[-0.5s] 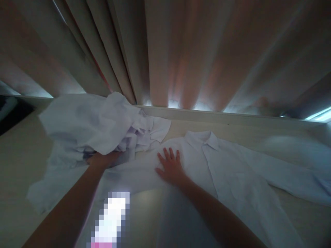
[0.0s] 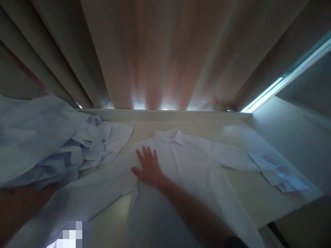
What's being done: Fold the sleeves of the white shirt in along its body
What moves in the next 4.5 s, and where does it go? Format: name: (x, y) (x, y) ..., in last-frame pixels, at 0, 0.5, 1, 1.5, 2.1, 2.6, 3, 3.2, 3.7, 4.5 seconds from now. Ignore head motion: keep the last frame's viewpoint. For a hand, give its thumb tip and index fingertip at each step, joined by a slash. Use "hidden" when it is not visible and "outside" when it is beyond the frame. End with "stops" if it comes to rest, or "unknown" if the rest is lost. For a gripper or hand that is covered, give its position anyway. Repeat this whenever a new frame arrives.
white long-sleeved shirt: (178, 193) (182, 190) (180, 179) (182, 177) (185, 180) (181, 182) (188, 182) (185, 183) stops
right hand: (133, 170)/(138, 151) (227, 153)/(230, 149) (263, 169)/(267, 166) (280, 160)/(281, 162) (266, 160)/(269, 160) (259, 158)/(266, 158) (206, 145)/(206, 140) (202, 144)/(204, 140) (200, 146)/(206, 138) (182, 154)/(185, 143)

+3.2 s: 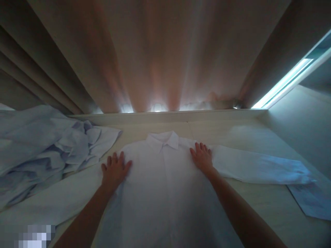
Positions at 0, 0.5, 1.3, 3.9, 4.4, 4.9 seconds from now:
white long-sleeved shirt: (167, 194) (167, 194) (164, 195) (158, 217) (162, 220) (157, 217)
left hand: (129, 162)/(122, 153) (133, 162)/(124, 152) (150, 159)/(142, 148) unknown
right hand: (192, 149)/(197, 143) (190, 151)/(199, 142) (168, 160)/(173, 148) (101, 230)/(106, 206) outside/(108, 233) (113, 239)/(112, 218)

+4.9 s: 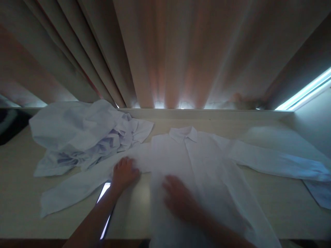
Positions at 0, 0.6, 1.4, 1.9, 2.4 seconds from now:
white long-sleeved shirt: (195, 187) (197, 178) (201, 176) (197, 177) (198, 180)
left hand: (136, 168)/(134, 160) (153, 164)/(144, 154) (167, 177)/(165, 165) (142, 194)/(142, 183) (113, 211)/(109, 201)
right hand: (167, 195)/(163, 183) (194, 141)/(201, 136) (170, 144)/(171, 136) (163, 148)/(164, 138) (161, 153)/(162, 144)

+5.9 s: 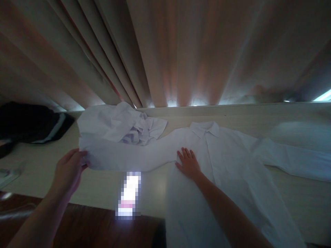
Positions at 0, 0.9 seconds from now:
left hand: (89, 151)/(88, 151) (103, 150)/(104, 150)

